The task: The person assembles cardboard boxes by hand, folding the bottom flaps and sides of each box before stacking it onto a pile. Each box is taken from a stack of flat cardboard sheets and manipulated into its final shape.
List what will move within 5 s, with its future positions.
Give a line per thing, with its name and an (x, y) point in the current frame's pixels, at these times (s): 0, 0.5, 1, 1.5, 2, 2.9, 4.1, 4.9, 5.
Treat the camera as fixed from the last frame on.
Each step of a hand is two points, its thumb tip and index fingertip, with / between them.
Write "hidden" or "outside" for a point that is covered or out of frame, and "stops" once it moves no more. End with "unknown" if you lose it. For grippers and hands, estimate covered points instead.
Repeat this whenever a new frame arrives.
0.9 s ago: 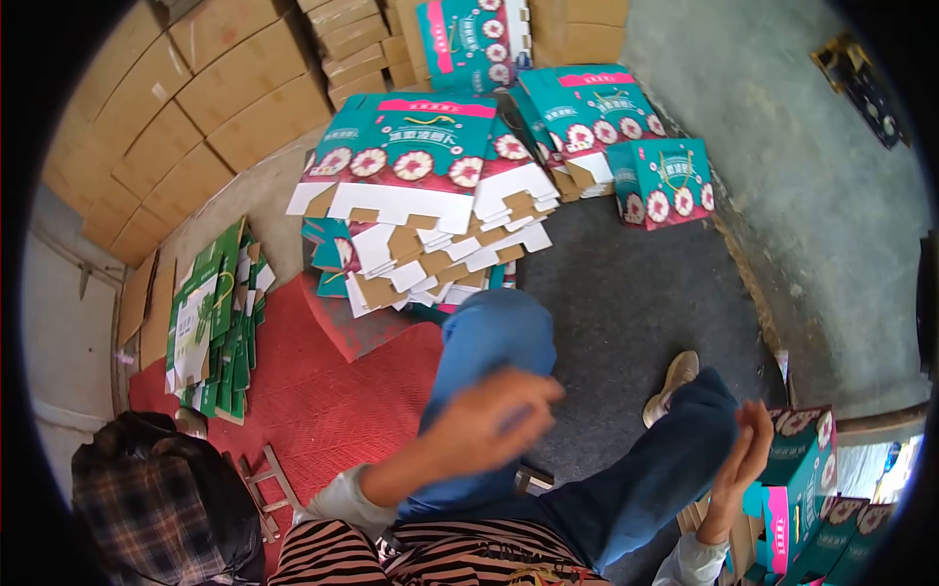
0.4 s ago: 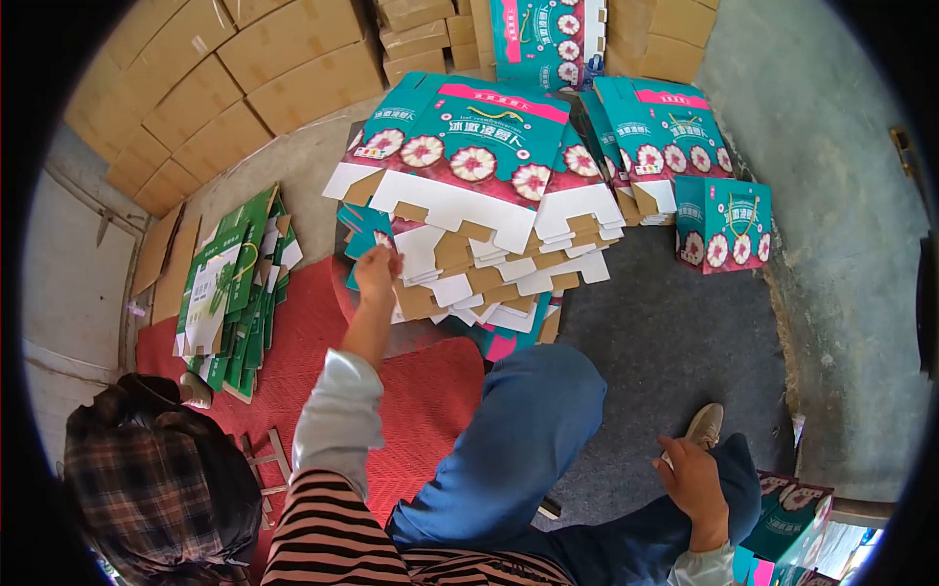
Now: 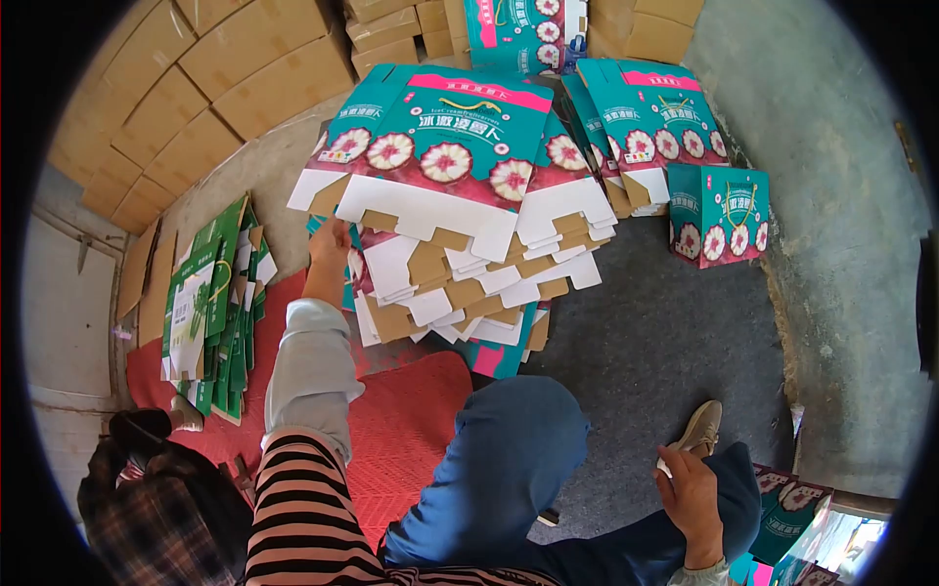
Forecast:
teal printed cardboard gift box: (433, 151) (436, 143) (505, 239) (568, 270) (827, 296) (707, 418) (711, 418) (698, 426) (694, 419)
left hand: (331, 214)/(333, 217) (363, 196)/(363, 202) (558, 326)/(568, 330) (575, 355)/(598, 304) (876, 297)/(850, 276) (638, 494)/(689, 481) (661, 498)/(676, 466) (613, 487)/(648, 474) (614, 475)/(646, 460)
right hand: (659, 475)/(666, 452) (649, 475)/(653, 452) (603, 335)/(587, 334) (640, 332)/(630, 310) (905, 382)/(897, 355) (772, 375)/(768, 374) (779, 386)/(778, 380) (817, 416)/(789, 402) (796, 416)/(761, 409)

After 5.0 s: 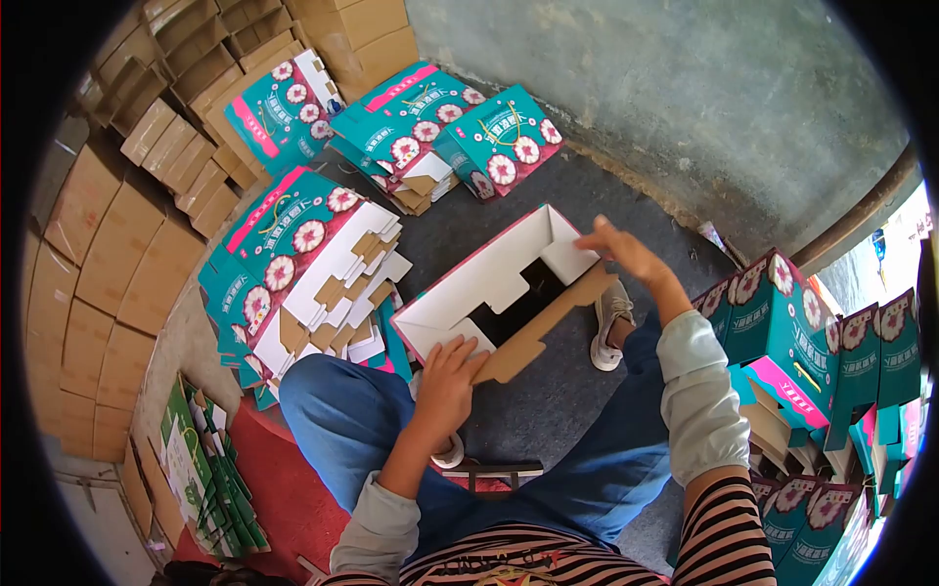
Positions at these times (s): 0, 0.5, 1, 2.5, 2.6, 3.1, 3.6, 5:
teal printed cardboard gift box: (502, 296) (481, 288) (485, 284) (514, 232) (510, 233) (512, 317) stops
left hand: (469, 382)/(483, 353) (468, 339)/(436, 311) (484, 347)/(466, 315) (432, 323)/(432, 285) (395, 305)/(409, 289) (410, 338)/(421, 342) (455, 336)/(442, 333) (436, 338)/(432, 331)
right hand: (598, 219)/(578, 245) (561, 253)/(566, 234) (524, 292)/(522, 262) (664, 193)/(630, 217) (651, 201)/(629, 220) (591, 278)/(583, 276) (571, 279)/(577, 274) (562, 290)/(573, 252)

